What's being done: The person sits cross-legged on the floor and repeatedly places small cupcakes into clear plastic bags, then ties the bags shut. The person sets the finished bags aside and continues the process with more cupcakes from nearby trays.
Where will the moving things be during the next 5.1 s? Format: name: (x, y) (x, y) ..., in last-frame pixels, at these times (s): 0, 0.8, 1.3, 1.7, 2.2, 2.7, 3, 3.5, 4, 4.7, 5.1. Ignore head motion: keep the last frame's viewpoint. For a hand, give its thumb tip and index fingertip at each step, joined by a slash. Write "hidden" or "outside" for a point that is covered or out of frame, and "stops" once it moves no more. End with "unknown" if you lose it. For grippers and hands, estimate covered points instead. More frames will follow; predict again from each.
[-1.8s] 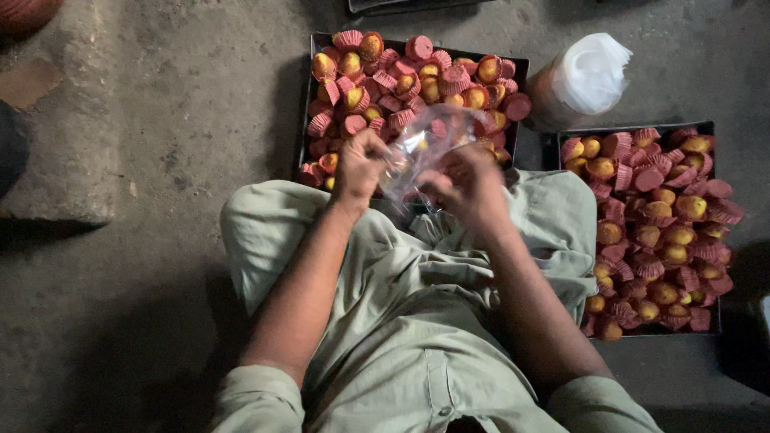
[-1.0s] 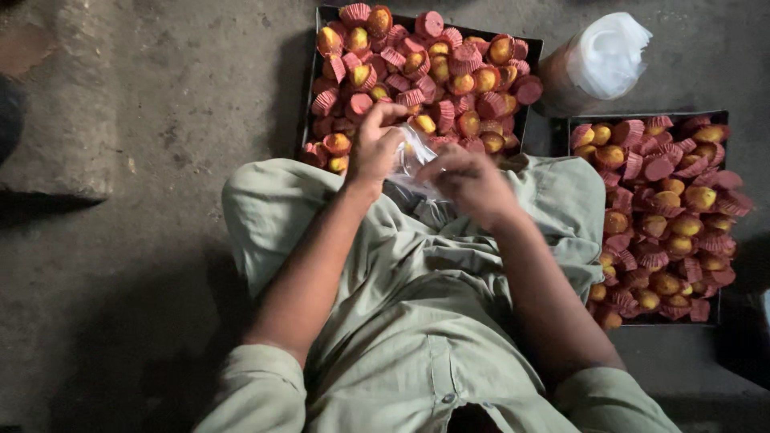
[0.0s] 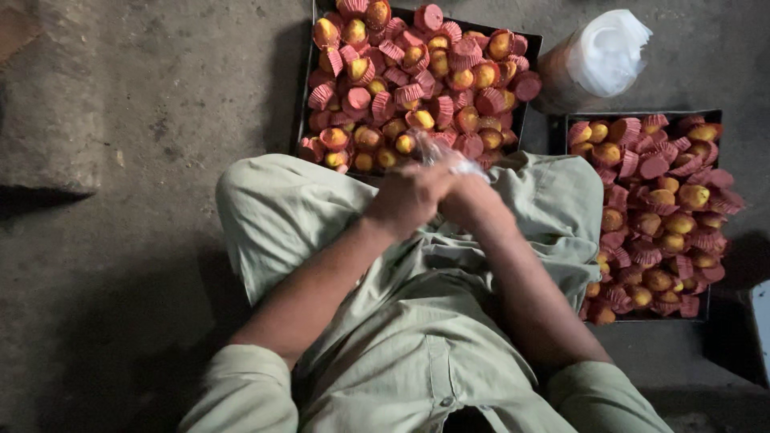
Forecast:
clear plastic bag: (448, 160) (337, 56) (365, 42) (420, 85) (407, 95) (413, 98) (407, 98) (409, 117) (431, 172) (464, 189) (454, 163)
stack of cupcakes in red liners: hidden (461, 41) (482, 55) (443, 130) (462, 137) (443, 141) (446, 144) (507, 151) (481, 173) hidden hidden
left hand: (438, 181)/(454, 175) (385, 111)/(371, 78) (404, 105)/(388, 78) (416, 121)/(427, 121) (414, 150)/(418, 128) (421, 147)/(423, 128) (414, 140)/(425, 127) (400, 142)/(391, 150) (415, 170)/(401, 176) (451, 150)/(484, 122) (446, 170)/(473, 144)
right hand: (434, 190)/(418, 171) (453, 40)/(455, 23) (475, 65)/(480, 42) (421, 153)/(449, 115) (468, 155)/(480, 120) (455, 156)/(473, 131) (431, 165)/(469, 127) (473, 177)/(537, 135) (467, 202)/(487, 147) (464, 175)/(456, 158) (451, 187)/(446, 177)

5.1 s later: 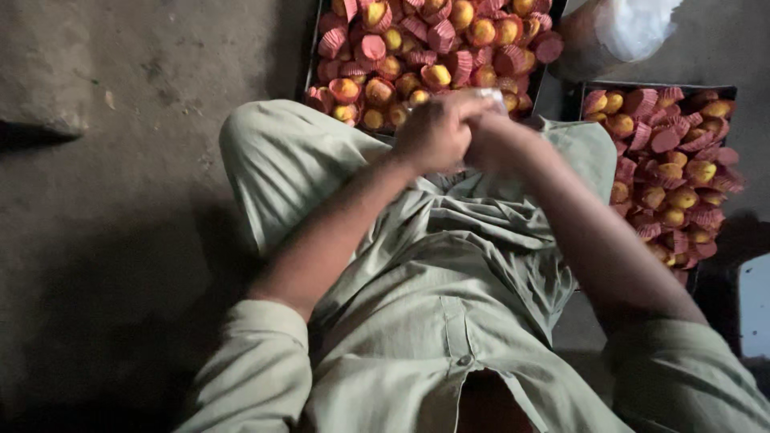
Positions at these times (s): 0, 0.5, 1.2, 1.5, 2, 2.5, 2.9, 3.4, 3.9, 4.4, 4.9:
clear plastic bag: (472, 120) (419, 63) (361, 9) (356, 12) (369, 26) (392, 51) (421, 89) (514, 121) (549, 199) (554, 195) (582, 197)
stack of cupcakes in red liners: hidden (415, 66) (351, 12) (348, 18) (361, 38) (384, 64) (413, 92) hidden hidden hidden hidden
stack of cupcakes in red liners: hidden hidden (436, 72) (477, 60) (453, 104) (453, 101) (525, 87) hidden hidden hidden hidden
left hand: (465, 125)/(496, 98) (399, 61)/(417, 31) (320, 13)/outside (319, 12)/outside (336, 27)/outside (359, 48)/(368, 14) (393, 87)/(413, 55) (495, 132)/(535, 104) (641, 258)/(643, 254) (627, 271)/(635, 271) (572, 226)/(589, 224)
right hand: (465, 148)/(459, 137) (485, 69)/(471, 60) (423, 85)/(436, 48) (467, 77)/(484, 39) (452, 124)/(458, 89) (436, 120)/(437, 98) (505, 106)/(556, 69) (493, 158)/(485, 140) (569, 237)/(581, 220) (555, 242)/(567, 224) (571, 278)/(582, 253)

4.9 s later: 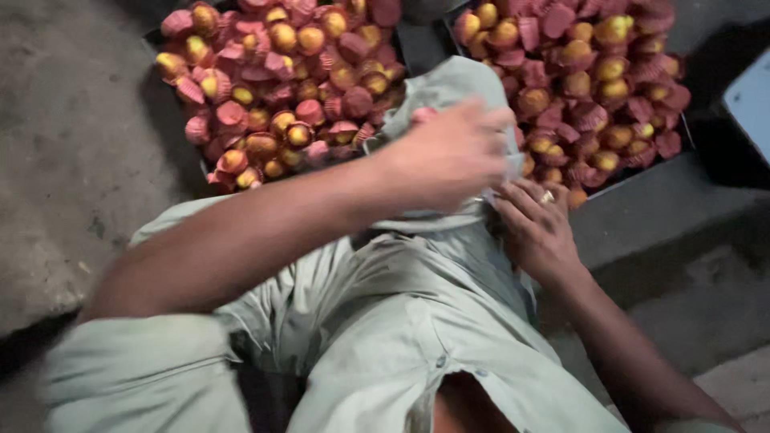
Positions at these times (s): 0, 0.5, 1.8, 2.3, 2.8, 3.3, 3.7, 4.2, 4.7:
clear plastic bag: (463, 150) (408, 180) (457, 136) (443, 149) (317, 210) (81, 281) (61, 284) (62, 293) (62, 293)
clear plastic bag: hidden hidden hidden hidden hidden hidden hidden (316, 170) (330, 180)
left hand: (462, 187)/(476, 176) (387, 200)/(393, 174) (479, 183)/(483, 128) (458, 187)/(477, 152) (272, 218)/(268, 217) (2, 299)/(19, 291) (53, 290)/(14, 288) (278, 268)/(269, 262) (295, 256)/(287, 253)
right hand: (504, 227)/(496, 201) (447, 212)/(436, 182) (502, 146)/(510, 145) (475, 198)/(456, 177) (360, 201)/(340, 170) (369, 238)/(366, 213) (348, 236)/(342, 208) (341, 184)/(334, 161) (333, 187)/(323, 169)

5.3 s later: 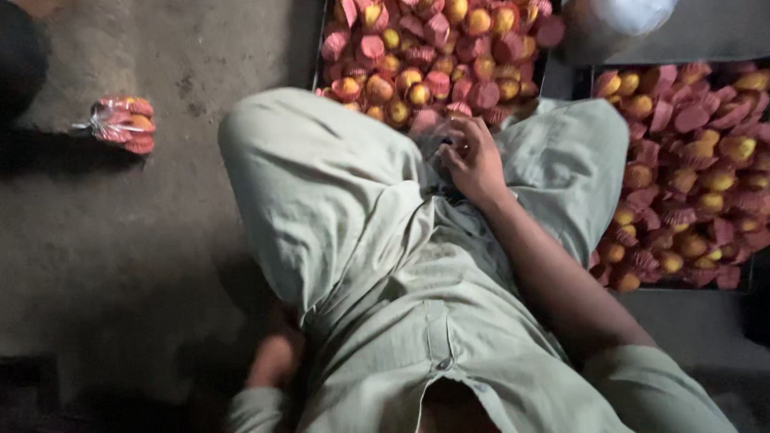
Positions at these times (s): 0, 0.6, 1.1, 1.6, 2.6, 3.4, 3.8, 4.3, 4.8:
clear plastic bag: (438, 142) (449, 122) (434, 83) (434, 129) (350, 29) (379, 37) (443, 38) (441, 44) (424, 65)
stack of cupcakes in red liners: hidden hidden hidden hidden hidden (477, 81) (462, 94) (463, 95) (474, 96)
left hand: (330, 244)/(323, 244) (442, 145)/(446, 76) (363, 48)/(363, 74) (415, 113)/(397, 117) (368, 62)/(333, 26) (420, 83)/(416, 68) (443, 97)/(450, 78) (434, 104)/(448, 89) (421, 85)/(444, 97)
right hand: (445, 150)/(451, 123) (481, 137)/(464, 110) (489, 138)/(497, 108) (467, 157)/(471, 157) (477, 95)/(491, 77) (458, 85)/(483, 60) (453, 105)/(473, 79) (459, 105)/(484, 76) (443, 128)/(496, 72)

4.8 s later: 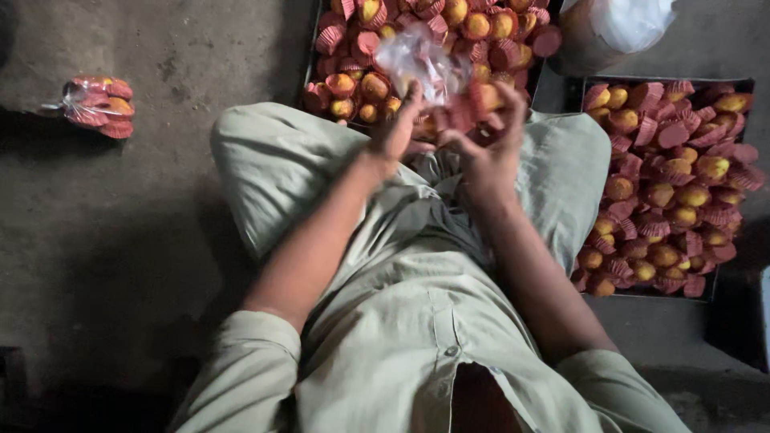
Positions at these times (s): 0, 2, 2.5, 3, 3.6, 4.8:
clear plastic bag: (421, 66) outside outside (336, 1) (399, 74) (536, 185)
stack of cupcakes in red liners: (472, 106) outside outside (325, 3) (399, 77) hidden
stack of cupcakes in red liners: hidden hidden hidden (438, 65) (458, 67) hidden
left hand: (417, 88)/(439, 100) (309, 16)/outside (295, 9)/outside (303, 11)/outside (381, 75)/(408, 42) (617, 262)/(625, 262)

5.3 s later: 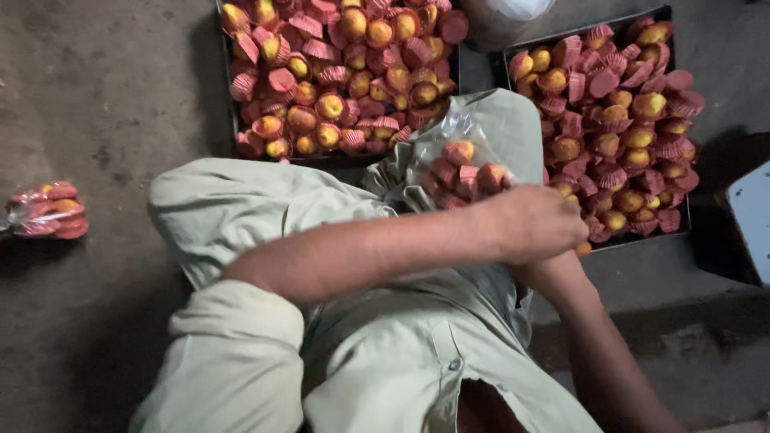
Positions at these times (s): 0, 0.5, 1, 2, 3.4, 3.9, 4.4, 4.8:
clear plastic bag: (463, 168) (472, 174) (476, 170) (471, 169) (410, 155) (481, 158) (483, 161) (464, 177)
left hand: (566, 240)/(567, 236) (577, 229)/(573, 225) (576, 225)/(573, 224) (573, 234)/(571, 229) (411, 203)/(423, 203) (498, 196)/(509, 147) (490, 207)/(511, 152) (489, 208)/(508, 195)
right hand: (512, 246)/(506, 223) (489, 209)/(491, 187) (483, 199)/(497, 169) (513, 272)/(506, 241) (444, 206)/(433, 174) (516, 184)/(533, 169) (499, 212)/(491, 194) (498, 223)/(485, 198)

